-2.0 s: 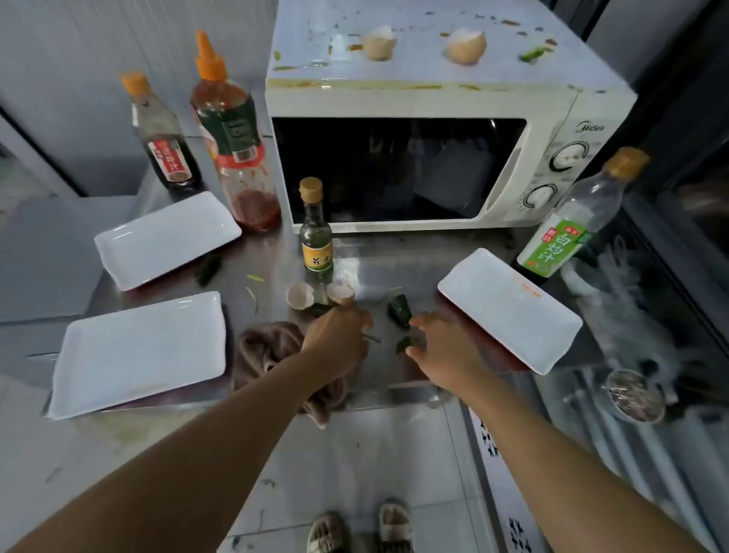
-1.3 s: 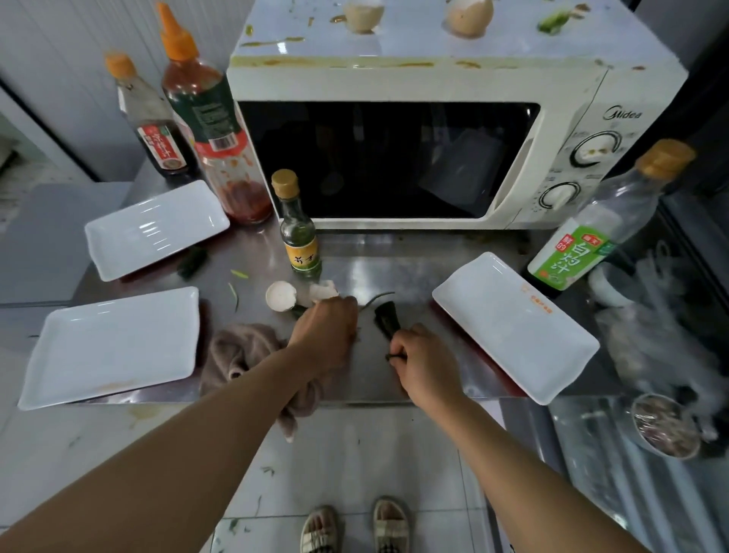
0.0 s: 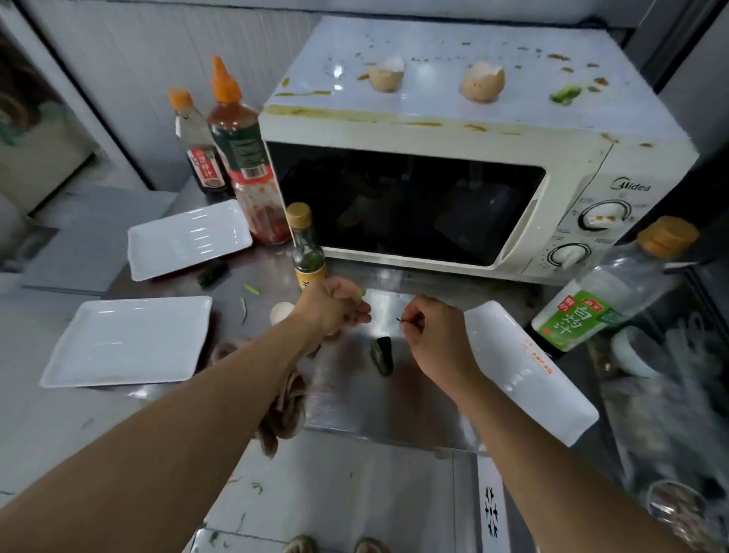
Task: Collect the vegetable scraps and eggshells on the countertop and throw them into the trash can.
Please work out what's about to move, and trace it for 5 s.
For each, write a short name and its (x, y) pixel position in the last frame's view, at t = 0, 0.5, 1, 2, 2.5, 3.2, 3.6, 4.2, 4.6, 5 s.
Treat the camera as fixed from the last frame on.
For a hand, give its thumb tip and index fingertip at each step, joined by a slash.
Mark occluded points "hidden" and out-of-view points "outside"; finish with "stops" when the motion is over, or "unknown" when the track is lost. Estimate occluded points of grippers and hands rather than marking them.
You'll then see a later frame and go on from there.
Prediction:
bunch of green vegetable scraps: (358, 299) (276, 306) (211, 302) (169, 303) (179, 301) (218, 288) (219, 275) (287, 200) (405, 144) (454, 104)
thin green vegetable strip: (243, 309) hidden hidden (252, 295) hidden hidden hidden hidden hidden hidden
left hand: (349, 304)/(361, 302) (269, 284)/(292, 284) (183, 286)/(229, 281) (158, 282)/(178, 286) (169, 279)/(189, 284) (208, 263)/(227, 272) (211, 243)/(233, 253) (279, 160)/(306, 175) (397, 103)/(434, 118) (449, 57)/(485, 79)
right hand: (408, 320)/(404, 326) (341, 280)/(330, 283) (241, 279)/(214, 272) (249, 296)/(251, 289) (245, 290)/(246, 289) (252, 251)/(240, 244) (300, 270)/(292, 252) (389, 202)/(390, 179) (558, 116)/(558, 91) (571, 97)/(579, 81)

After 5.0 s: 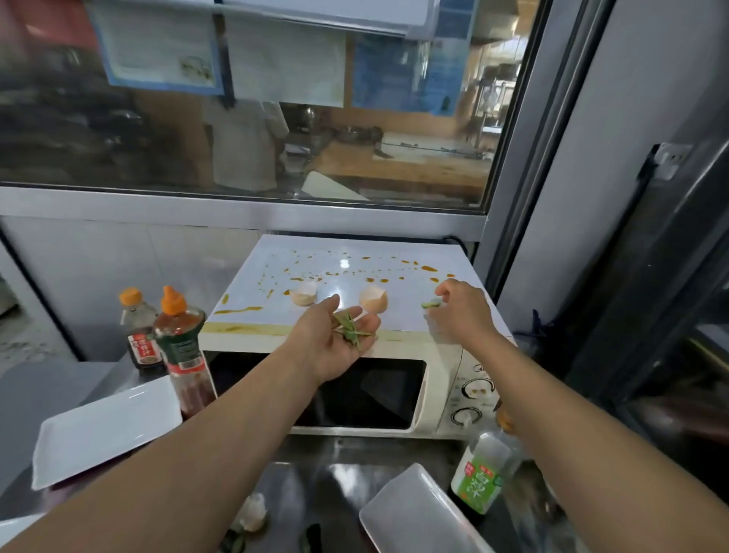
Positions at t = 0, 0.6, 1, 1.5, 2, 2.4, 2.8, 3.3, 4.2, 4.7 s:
bunch of green vegetable scraps: (347, 327) (354, 327) (329, 330) (293, 335) (265, 334) (234, 341) (225, 359) (197, 422) outside outside
green vegetable slice: (432, 303) (380, 288) (327, 324) hidden hidden hidden hidden hidden hidden hidden
large brown eggshell half: (374, 300) (374, 300) (373, 299) (372, 299) (341, 279) (301, 286) (300, 290) (286, 334) (264, 483) (255, 491)
pale eggshell half: (304, 293) (304, 293) (304, 293) (304, 293) (304, 293) (300, 293) (300, 297) (287, 341) hidden hidden
left hand: (341, 298)/(366, 312) (344, 295)/(371, 308) (319, 296)/(346, 308) (284, 304)/(311, 313) (258, 303)/(281, 312) (226, 311)/(248, 318) (218, 328)/(240, 336) (195, 384)/(219, 396) (126, 522)/(145, 535) (140, 525)/(161, 535)
right hand: (433, 306)/(438, 293) (383, 293)/(380, 272) (353, 301)/(345, 281) (365, 306)/(381, 271) (331, 286)/(339, 258) (288, 297)/(300, 275) (285, 301)/(298, 277) (269, 346)/(284, 309) (248, 495)/(257, 460) (239, 507)/(248, 474)

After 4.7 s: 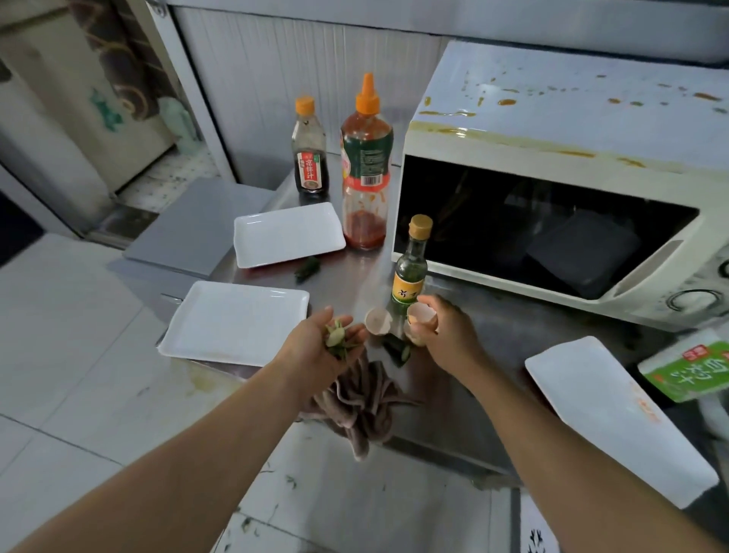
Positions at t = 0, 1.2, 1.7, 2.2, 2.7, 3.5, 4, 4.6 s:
bunch of green vegetable scraps: (337, 337) (313, 323) (317, 323) (319, 320) (320, 320) (336, 323) (343, 333) (340, 335)
large brown eggshell half: (421, 315) (381, 306) (378, 307) (377, 306) (378, 306) (409, 312) (432, 341) (430, 351)
round eggshell half: (378, 322) (374, 322) hidden hidden hidden (401, 320) (424, 343) (426, 350)
left hand: (337, 308)/(356, 320) (315, 296)/(330, 308) (317, 296)/(332, 308) (320, 294)/(334, 305) (320, 294)/(336, 304) (338, 298)/(353, 309) (348, 306)/(362, 319) (344, 308)/(360, 321)
right hand: (410, 323)/(416, 299) (370, 318)/(379, 290) (369, 316)/(379, 291) (365, 316)/(378, 289) (364, 320)/(378, 291) (391, 324)/(406, 295) (416, 354)/(434, 321) (413, 358)/(434, 316)

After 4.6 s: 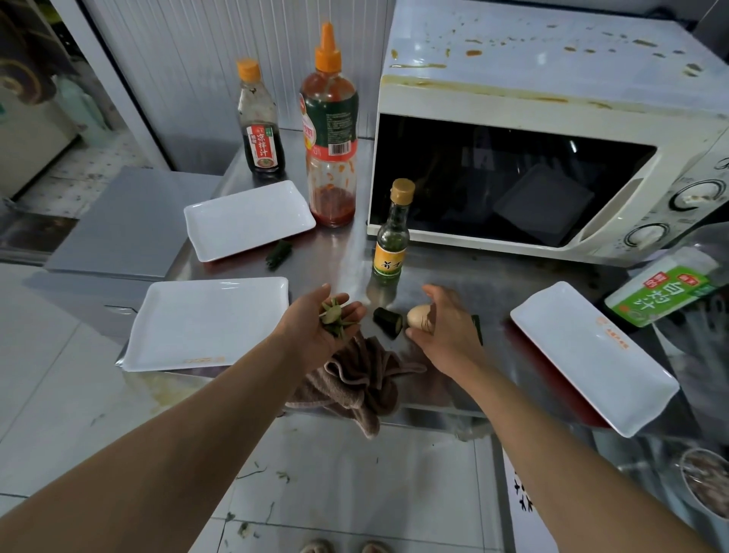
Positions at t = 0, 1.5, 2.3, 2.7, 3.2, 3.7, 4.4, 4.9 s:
bunch of green vegetable scraps: (333, 316) (296, 314) (362, 305) (379, 304) (367, 304) (364, 307) (390, 308) (452, 311)
large brown eggshell half: (424, 318) (427, 299) (427, 299) (427, 299) (427, 299) (428, 294) (450, 291) (528, 282)
left hand: (332, 288)/(351, 299) (291, 284)/(309, 296) (357, 273)/(379, 280) (371, 271)/(399, 283) (360, 272)/(385, 283) (359, 277)/(381, 288) (385, 277)/(408, 288) (448, 267)/(481, 288)
right hand: (407, 328)/(421, 283) (364, 295)/(365, 302) (380, 292)/(379, 286) (395, 288)/(397, 287) (418, 277)/(418, 266) (414, 299)/(435, 267) (439, 297)/(447, 274) (512, 292)/(523, 248)

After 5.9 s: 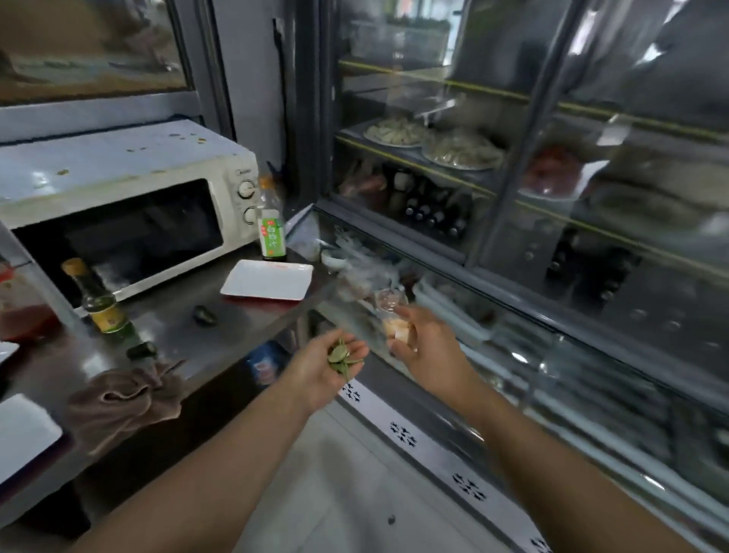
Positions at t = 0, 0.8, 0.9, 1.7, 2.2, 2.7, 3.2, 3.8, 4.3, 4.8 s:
bunch of green vegetable scraps: (339, 357) outside outside hidden hidden hidden hidden outside outside outside
large brown eggshell half: (396, 328) outside outside hidden hidden hidden hidden hidden outside outside
left hand: (344, 330)/(356, 339) outside outside unknown
right hand: (389, 336)/(392, 306) outside outside unknown

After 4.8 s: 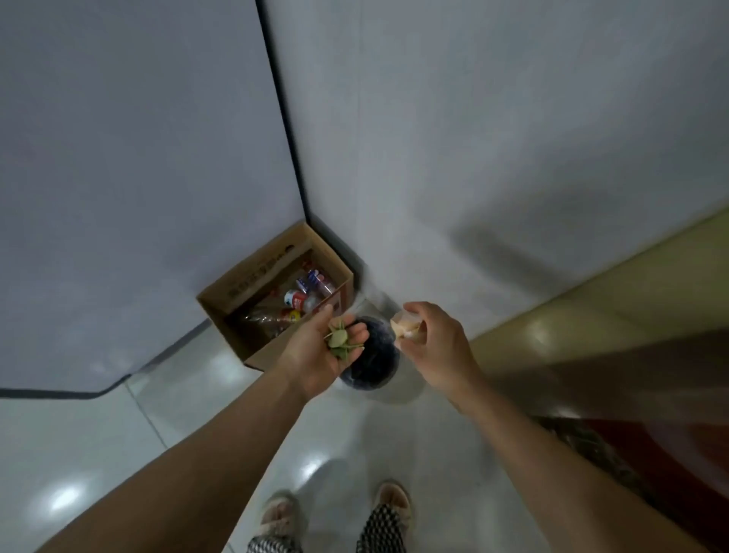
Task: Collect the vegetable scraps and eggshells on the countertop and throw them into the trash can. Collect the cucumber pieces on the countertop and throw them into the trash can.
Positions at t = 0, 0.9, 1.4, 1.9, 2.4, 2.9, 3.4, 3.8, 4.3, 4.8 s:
bunch of green vegetable scraps: (338, 340) (346, 357) (353, 355) hidden hidden hidden hidden hidden hidden hidden
large brown eggshell half: (407, 325) (371, 349) (370, 356) hidden hidden hidden hidden hidden hidden hidden
left hand: (333, 306)/(355, 321) (341, 340)/(353, 346) (348, 337)/(356, 341) (352, 343)/(355, 346) (338, 337)/(329, 330) (240, 357)/(226, 341) outside unknown
right hand: (398, 338)/(403, 306) (370, 355)/(369, 337) (370, 356)/(372, 337) (371, 366)/(374, 339) (370, 348)/(370, 315) (310, 341)/(299, 288) outside unknown

